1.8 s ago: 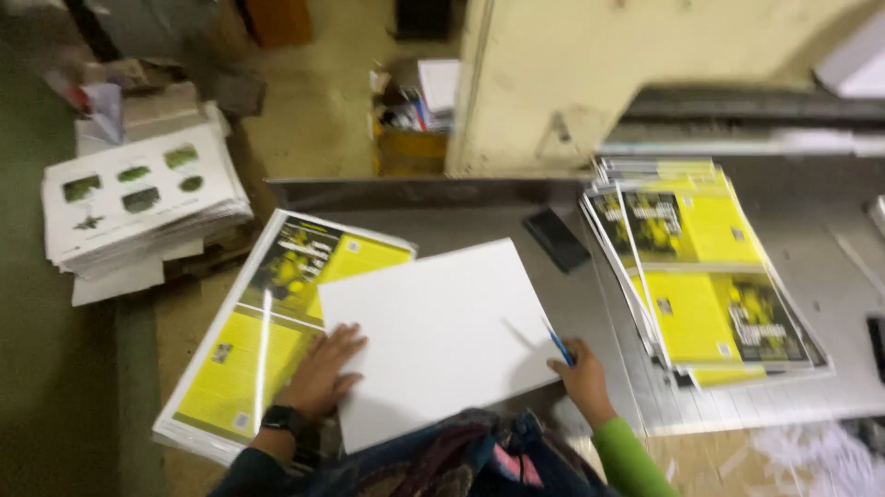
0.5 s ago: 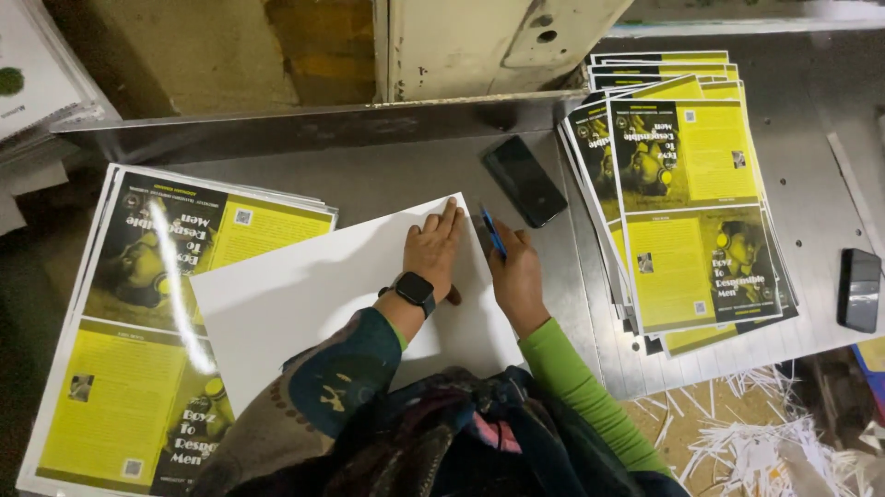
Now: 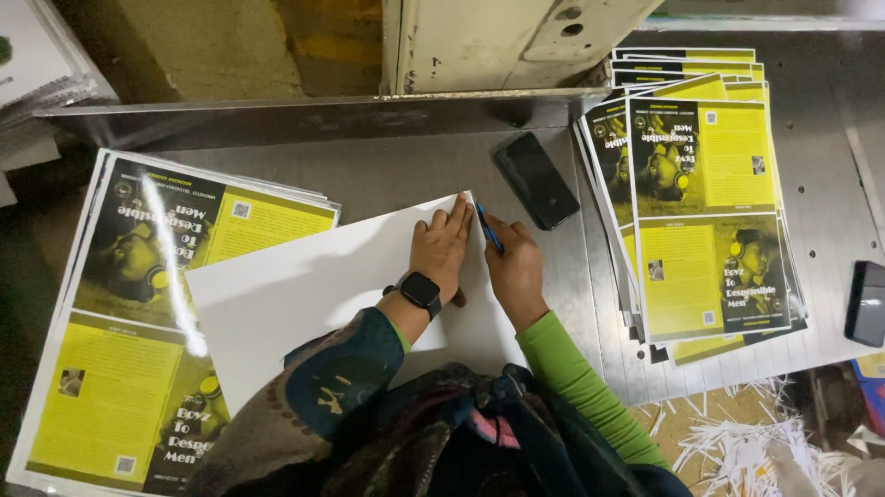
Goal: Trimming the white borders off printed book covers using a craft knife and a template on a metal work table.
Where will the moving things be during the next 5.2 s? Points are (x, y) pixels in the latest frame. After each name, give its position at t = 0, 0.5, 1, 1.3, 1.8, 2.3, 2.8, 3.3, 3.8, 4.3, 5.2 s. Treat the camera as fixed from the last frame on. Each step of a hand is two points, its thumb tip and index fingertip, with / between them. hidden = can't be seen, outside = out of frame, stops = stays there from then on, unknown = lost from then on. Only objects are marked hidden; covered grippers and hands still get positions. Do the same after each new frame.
blue craft knife: (489, 231) (491, 240) (501, 271) (508, 293) (519, 330) (533, 372) (540, 396) (557, 388) (495, 381) (496, 369) (604, 331)
yellow and black book cover sheet with white back: (357, 312) (359, 312) (356, 310) (354, 309) (352, 310) (347, 307) (346, 304) (362, 315) (367, 327) (375, 326) (419, 358)
left hand: (440, 269)/(470, 205) (444, 264)/(469, 207) (439, 272)/(468, 208) (450, 272)/(468, 209) (481, 299)/(469, 210) (479, 298)/(467, 208) (477, 297)/(466, 203) (434, 313)/(418, 244) (255, 376)/(196, 351) (225, 378)/(215, 359) (241, 390)/(224, 363)
right hand: (489, 246)/(485, 218) (495, 255)/(487, 228) (507, 288)/(497, 261) (515, 313)/(505, 286) (526, 348)/(516, 323) (532, 390)/(525, 361) (540, 426)/(537, 392) (559, 406)/(557, 385) (501, 420)/(519, 362) (506, 408)/(516, 351) (579, 337)/(580, 338)

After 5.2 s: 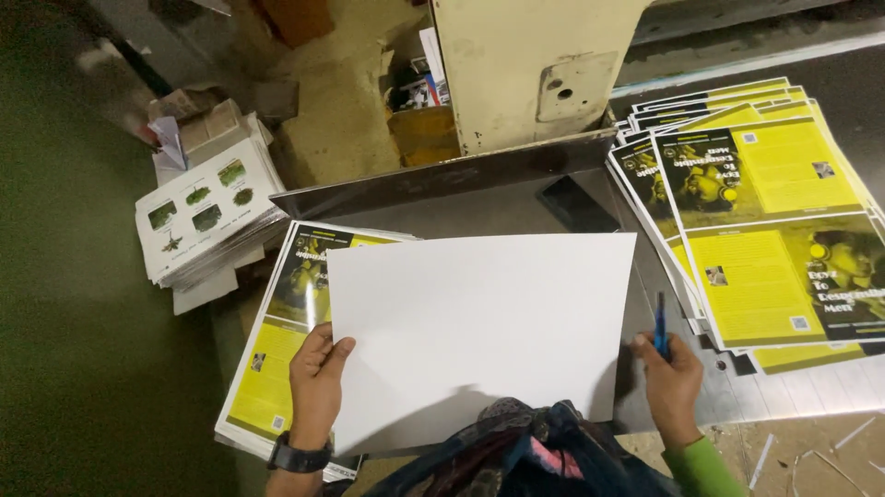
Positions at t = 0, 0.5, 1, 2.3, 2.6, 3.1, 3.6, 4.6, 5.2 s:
blue craft knife: (661, 331) (590, 224) (650, 216) (692, 321) (653, 336) (786, 335) outside (829, 264) (630, 292)
yellow and black book cover sheet with white back: (477, 338) (521, 319) (561, 290) (457, 212) (492, 234) (564, 210) (736, 226) (769, 212) (781, 204)
yellow and black book cover sheet with white back: (304, 331) (304, 331) (304, 331) (304, 331) (304, 331) (304, 331) (304, 331) (324, 331) (365, 347)
left hand: (353, 342)/(345, 326) (411, 283)/(427, 278) (415, 293)/(425, 302) (339, 278)/(341, 274) (368, 295)/(373, 290) (389, 305)/(419, 279) (418, 317)/(431, 291) (389, 370)/(358, 343) (403, 393)/(402, 372)
right hand: (636, 339)/(638, 340) (567, 252)/(587, 246) (619, 235)/(638, 240) (658, 321)/(665, 316) (625, 354)/(646, 324) (746, 332)/(754, 336) (883, 341)/outside (811, 286)/(835, 266) (590, 299)/(593, 302)

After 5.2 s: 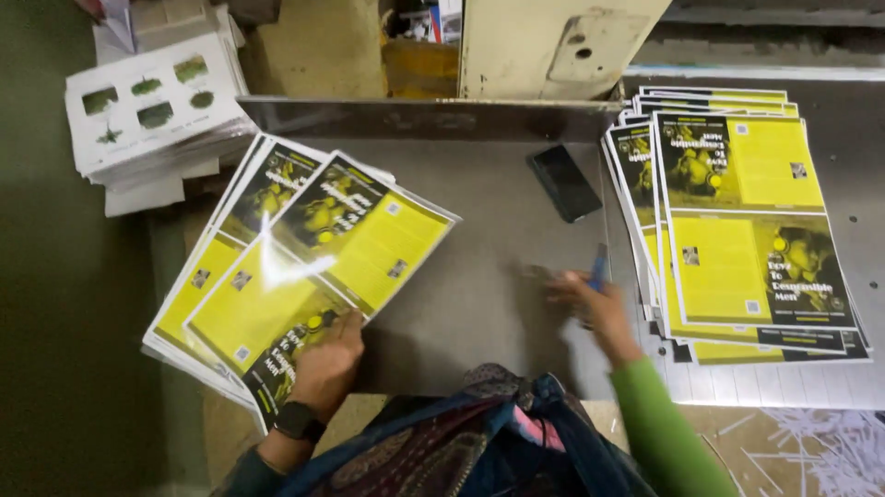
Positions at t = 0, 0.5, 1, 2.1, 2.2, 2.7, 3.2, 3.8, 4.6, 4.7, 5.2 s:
blue craft knife: (599, 271) (511, 263) (580, 299) (537, 268) (529, 260) (493, 191) (492, 191) (491, 191) (495, 198) (495, 202) (506, 229)
yellow and black book cover sheet with white back: (321, 280) (344, 300) (399, 289) (403, 244) (403, 238) (403, 216) (398, 213) (396, 212) (394, 217) stops
left hand: (355, 333)/(357, 312) (361, 335)/(354, 312) (362, 238)/(357, 220) (470, 207)/(477, 203) (466, 208)/(481, 185) (474, 178)/(482, 166) (473, 171)/(476, 164) (472, 169)/(481, 167) stops
right hand: (560, 271)/(560, 274) (472, 283)/(489, 270) (542, 299)/(543, 297) (533, 274)/(536, 262) (524, 263)/(528, 248) (495, 208)/(493, 191) (495, 207)/(491, 188) (495, 205)/(490, 186) (499, 213)/(495, 201) (500, 217)/(495, 205) (510, 242)/(505, 231)

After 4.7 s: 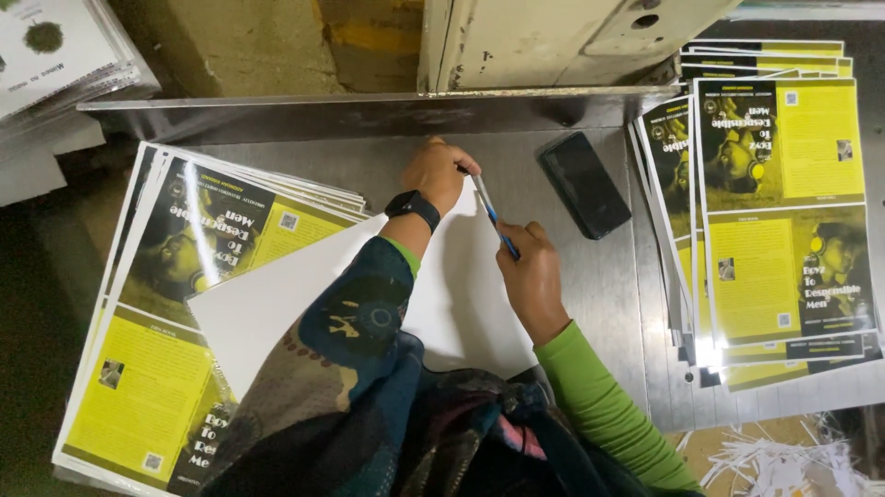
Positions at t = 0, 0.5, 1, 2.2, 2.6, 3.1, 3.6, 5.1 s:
blue craft knife: (498, 226) (515, 264) (537, 312) (564, 385) (596, 384) (561, 348) (597, 290) (784, 397)
yellow and black book cover sheet with white back: (376, 298) (370, 298) (366, 299) (360, 316) (363, 315) (391, 336) (410, 384) (429, 314)
left hand: (457, 174)/(476, 178) (455, 173)/(478, 179) (442, 171)/(479, 174) (449, 168)/(473, 172) (445, 185)/(435, 161) (464, 246)/(459, 221) (522, 300)/(518, 270) (543, 336)/(559, 317)
right hand: (506, 246)/(498, 230) (522, 282)/(514, 266) (544, 327)/(537, 301) (577, 419)/(572, 394) (596, 405)/(597, 388) (539, 363)/(549, 359) (559, 296)/(570, 303) (748, 422)/(774, 392)

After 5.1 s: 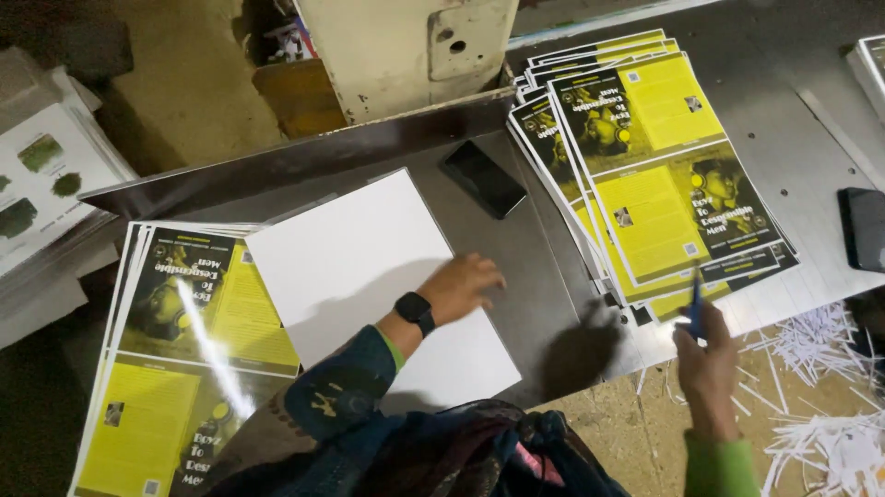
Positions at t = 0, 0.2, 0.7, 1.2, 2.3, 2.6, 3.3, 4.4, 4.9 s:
blue craft knife: (696, 306) (534, 254) (431, 199) (430, 196) (432, 201) (441, 217) (467, 266) (517, 363) (526, 383)
left hand: (483, 307)/(493, 287) (420, 249)/(421, 200) (404, 240)/(407, 188) (401, 232)/(409, 185) (401, 221)/(409, 181) (409, 231)/(410, 182) (440, 252)/(410, 183) stops
right hand: (674, 337)/(689, 306) (536, 277)/(538, 251) (434, 212)/(430, 193) (432, 207)/(427, 188) (436, 213)/(430, 197) (446, 231)/(440, 215) (473, 282)/(466, 267) (522, 375)/(515, 355) (534, 417)/(531, 388)

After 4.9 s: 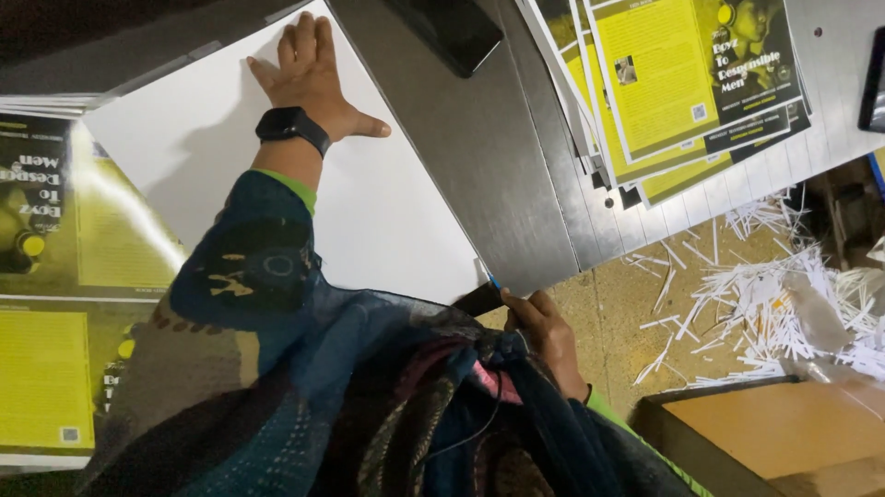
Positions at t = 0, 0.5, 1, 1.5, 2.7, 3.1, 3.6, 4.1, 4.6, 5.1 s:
blue craft knife: (498, 287) (514, 315) (551, 283) (484, 288) (590, 225) (650, 181) (831, 198) (621, 147) (409, 94) (353, 86)
yellow and black book cover sheet with white back: (290, 207) (291, 209) (306, 219) (320, 247) (237, 457) (117, 441) (161, 237) (232, 210) (227, 204) (220, 210)
left hand: (382, 133)/(323, 20) (381, 130)/(322, 18) (414, 303)/(433, 264) (389, 322)/(402, 291) unknown
right hand: (507, 323)/(503, 293) (515, 354)/(511, 326) (543, 305)/(544, 290) (492, 306)/(465, 288) (530, 236)/(522, 227) (592, 192)/(587, 188) (763, 214)/(749, 218) unknown

